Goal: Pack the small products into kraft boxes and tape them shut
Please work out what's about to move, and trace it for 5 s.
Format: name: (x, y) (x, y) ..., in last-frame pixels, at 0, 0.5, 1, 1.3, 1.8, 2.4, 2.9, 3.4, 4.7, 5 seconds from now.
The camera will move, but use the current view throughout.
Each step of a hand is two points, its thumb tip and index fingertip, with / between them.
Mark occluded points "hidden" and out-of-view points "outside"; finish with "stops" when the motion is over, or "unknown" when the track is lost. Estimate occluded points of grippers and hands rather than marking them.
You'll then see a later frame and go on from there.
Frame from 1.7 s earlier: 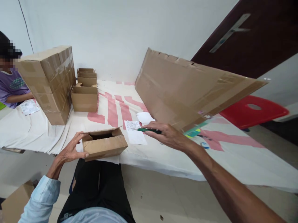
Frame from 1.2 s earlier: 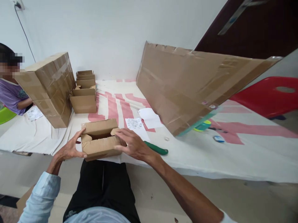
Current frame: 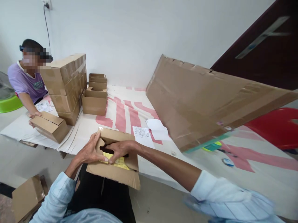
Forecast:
small kraft box with torn flap edge: (115, 158) (115, 154) (114, 150) (115, 149) (114, 147) (114, 147) (114, 147) (114, 147) (117, 143) (121, 144)
yellow snack box: (116, 162) (114, 154) (110, 146) (119, 124) (108, 117) (104, 108) (104, 109) (107, 93) (98, 115) (104, 111)
left hand: (108, 163)/(101, 130) (99, 169)/(99, 134) (100, 162)/(98, 132) (101, 157)/(98, 128) (97, 118)/(95, 111) (97, 112)/(96, 115) (97, 112)/(97, 115) (95, 98)/(96, 94) (91, 120)/(89, 121) (105, 117)/(103, 122)
right hand: (110, 165)/(104, 153) (112, 156)/(107, 150) (114, 151)/(110, 143) (127, 118)/(122, 107) (120, 105)/(115, 100) (112, 106)/(110, 104) (112, 107)/(110, 105) (124, 90)/(121, 82) (128, 133)/(127, 137) (131, 133)/(126, 133)

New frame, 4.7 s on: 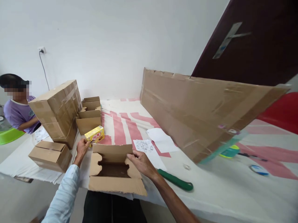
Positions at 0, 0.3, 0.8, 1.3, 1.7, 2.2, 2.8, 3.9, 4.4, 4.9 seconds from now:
small kraft box with torn flap edge: (115, 170) (119, 170) (123, 162) (124, 164) (123, 160) (122, 163) (111, 159) (88, 123) stops
yellow snack box: (95, 135) (101, 131) (99, 128) (95, 129) (94, 125) (95, 116) (91, 119) hidden hidden hidden
open kraft box: (88, 122) (88, 122) (88, 122) (88, 122) (90, 114) (91, 107) (89, 109) stops
left hand: (89, 142)/(86, 143) (102, 136)/(102, 142) (102, 135)/(100, 137) (101, 139)/(102, 134) (97, 128)/(98, 130) (97, 120)/(97, 118) (88, 170)/(85, 155) (96, 138)/(96, 134) unknown
right hand: (126, 154)/(127, 158) (130, 154)/(125, 154) (135, 153)/(131, 155) (136, 153)/(131, 154) (137, 153)/(134, 157) (136, 153)/(132, 154) (127, 151)/(129, 156) (102, 123)/(102, 123) unknown

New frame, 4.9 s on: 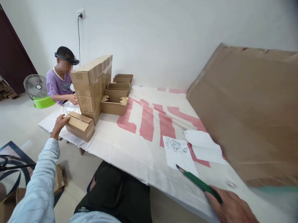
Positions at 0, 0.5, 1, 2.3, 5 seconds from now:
small kraft box with clear tape strip: (80, 126) (112, 142) (121, 145) (126, 150) hidden
left hand: (69, 116)/(67, 115) (97, 140)/(94, 134) (106, 146)/(103, 142) (136, 168)/(127, 137) unknown
right hand: (206, 191)/(204, 191) (181, 169)/(179, 167) (142, 156)/(140, 150) (126, 148)/(124, 153) (194, 152)/(191, 155)

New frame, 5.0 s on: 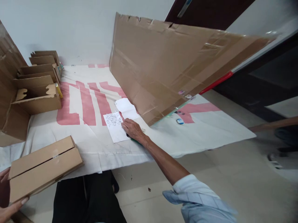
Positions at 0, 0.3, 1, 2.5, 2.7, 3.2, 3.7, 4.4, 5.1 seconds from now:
green utility knife: (134, 139) (134, 139) (134, 139) (77, 154) (79, 150) (80, 150) (117, 132) (134, 150) (134, 150)
small kraft box with clear tape strip: hidden hidden (53, 168) (61, 178) (61, 178) (61, 178) (61, 176) (57, 176) (55, 178)
right hand: (122, 125)/(122, 128) (126, 133)/(123, 127) (120, 148)/(117, 144) (72, 162)/(79, 157) (71, 159)/(82, 153) (73, 157)/(83, 151) (112, 143)/(111, 139) (78, 159)/(73, 156) (63, 163)/(66, 170)

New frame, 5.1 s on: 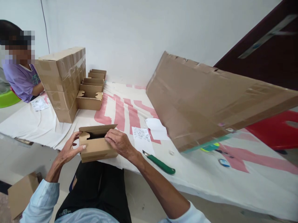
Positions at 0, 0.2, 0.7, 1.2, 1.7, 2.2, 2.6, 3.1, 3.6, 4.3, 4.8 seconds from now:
small kraft box with clear tape strip: (98, 144) (97, 143) (99, 141) (98, 140) (97, 140) (99, 141) (102, 144) (100, 145) (104, 150) (103, 150) (102, 147)
green lidded tub: hidden hidden hidden hidden hidden hidden hidden (99, 140) (99, 140) (97, 148) (97, 148)
left hand: (86, 145)/(83, 133) (87, 143)/(82, 132) (88, 141)/(83, 131) (87, 141)/(82, 130) (86, 140)/(82, 129) (87, 141)/(83, 131) (87, 149)/(86, 133) (87, 148)/(86, 132) (91, 155)/(86, 133) (85, 159)/(82, 132) (89, 164)/(83, 133)
right hand: (106, 136)/(105, 142) (107, 136)/(105, 143) (114, 142)/(110, 144) (171, 139)/(169, 141) (175, 145)/(176, 147) (172, 148)/(170, 150) (173, 148)/(176, 144) (104, 153)/(104, 145) (113, 168)/(108, 169) (101, 152)/(94, 144) (101, 153)/(92, 141)

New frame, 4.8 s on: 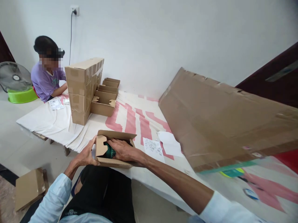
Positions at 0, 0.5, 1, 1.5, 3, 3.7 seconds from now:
small kraft box with clear tape strip: (115, 151) (118, 152) (124, 156) (124, 156) (124, 156) (129, 143)
green lidded tub: (110, 151) (128, 128) (126, 115) (120, 101) (150, 73) (104, 109)
left hand: (101, 164)/(97, 134) (99, 160)/(96, 131) (125, 138)/(114, 105) (120, 119)/(113, 96) (144, 103)/(136, 64) (106, 119)/(100, 108)
right hand: (114, 156)/(105, 143) (133, 132)/(130, 114) (138, 111)/(133, 102) (124, 104)/(120, 98) (160, 84)/(159, 63) (130, 136)/(126, 132)

